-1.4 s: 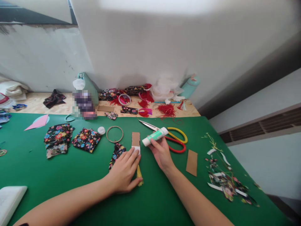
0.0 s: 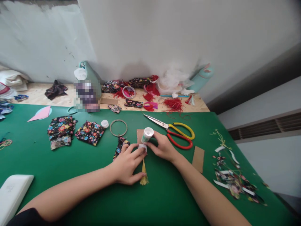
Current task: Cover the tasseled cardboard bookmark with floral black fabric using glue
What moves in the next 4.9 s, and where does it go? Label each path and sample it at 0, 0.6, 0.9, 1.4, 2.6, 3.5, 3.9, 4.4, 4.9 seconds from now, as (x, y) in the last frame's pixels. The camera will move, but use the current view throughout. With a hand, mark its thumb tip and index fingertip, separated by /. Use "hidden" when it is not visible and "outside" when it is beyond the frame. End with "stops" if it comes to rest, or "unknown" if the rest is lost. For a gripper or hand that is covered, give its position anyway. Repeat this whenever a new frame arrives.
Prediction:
green and white glue stick: (147, 136) (146, 134) (146, 131) (145, 129) (144, 131) (143, 135) (144, 135) (146, 136) (148, 138)
left hand: (145, 174)/(148, 153) (144, 172)/(148, 154) (144, 171)/(148, 154) (144, 170)/(148, 154) (143, 167)/(147, 154) (143, 164)/(147, 154) (143, 163)/(147, 154) stops
right hand: (146, 142)/(144, 135) (145, 140)/(143, 134) (145, 137)/(143, 130) (144, 135)/(142, 129) (145, 137)/(140, 131) (143, 139)/(140, 133) (144, 140)/(140, 134) (147, 142)/(142, 137) (148, 143)/(143, 139)

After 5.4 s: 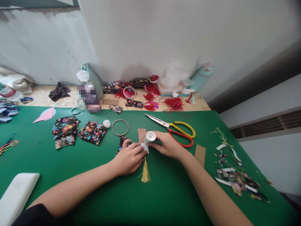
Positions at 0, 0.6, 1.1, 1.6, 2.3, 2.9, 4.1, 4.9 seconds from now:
green and white glue stick: (149, 138) (149, 138) (148, 136) (147, 135) (145, 140) (144, 139) (143, 137) (144, 136)
left hand: (143, 158)/(148, 152) (143, 158)/(148, 152) (144, 163)/(148, 153) stops

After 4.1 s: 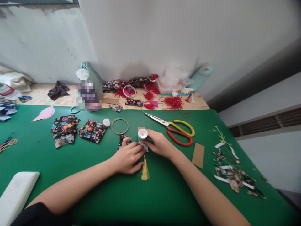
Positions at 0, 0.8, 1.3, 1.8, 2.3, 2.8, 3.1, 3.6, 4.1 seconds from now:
green and white glue stick: (142, 136) (144, 135) (142, 131) (142, 125) (145, 126) (144, 128) (143, 124) (141, 126) (142, 122)
right hand: (144, 140)/(138, 134) (144, 139)/(140, 133) (143, 135)/(139, 129) (144, 132)/(141, 128) (144, 132)/(142, 127) (143, 133)/(141, 129) (142, 131)/(141, 127) (141, 132)/(139, 127) (142, 130)/(140, 124)

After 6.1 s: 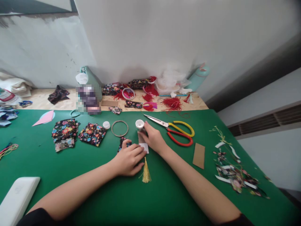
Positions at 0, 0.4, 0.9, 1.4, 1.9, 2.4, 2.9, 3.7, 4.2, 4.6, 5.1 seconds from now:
green and white glue stick: (140, 126) (140, 124) (143, 124) (141, 126) (146, 126) (147, 129) (146, 127) (147, 131) (148, 132) (147, 132) (146, 128)
right hand: (142, 132)/(140, 124) (141, 132)/(139, 124) (141, 132)/(139, 124) (142, 133)/(140, 126) (146, 133)/(143, 127) (146, 134)/(143, 129) (147, 133)/(144, 127) (147, 135)/(144, 130) (148, 138)/(145, 135) (148, 138)/(145, 135) (146, 135)/(144, 130)

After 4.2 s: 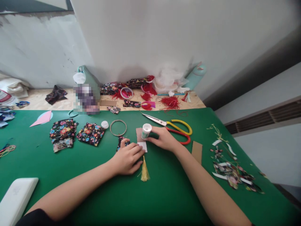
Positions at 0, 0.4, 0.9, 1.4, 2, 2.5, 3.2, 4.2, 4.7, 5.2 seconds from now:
green and white glue stick: (146, 131) (145, 131) (144, 127) (142, 124) (143, 124) (139, 123) (140, 127) (142, 134) (140, 137) (139, 136)
right hand: (146, 136)/(143, 133) (146, 137)/(143, 134) (144, 133)/(142, 129) (143, 131)/(141, 127) (143, 132)/(140, 127) (141, 131)/(138, 125) (142, 134)/(138, 130) (143, 141)/(138, 137) stops

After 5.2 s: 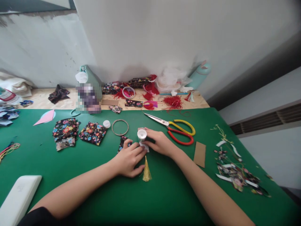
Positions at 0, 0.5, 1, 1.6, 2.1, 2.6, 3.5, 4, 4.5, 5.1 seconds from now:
green and white glue stick: (142, 136) (144, 136) (144, 138) (152, 132) (151, 134) (150, 135) (150, 135) (151, 136) (149, 135) (150, 131)
right hand: (144, 141)/(138, 137) (145, 141)/(139, 138) (147, 142)/(142, 141) (150, 137)/(147, 130) (148, 140)/(146, 134) (149, 140)/(144, 131) (150, 139)/(144, 136) (150, 140)/(145, 135) (149, 140)/(145, 135) (148, 138)/(145, 131)

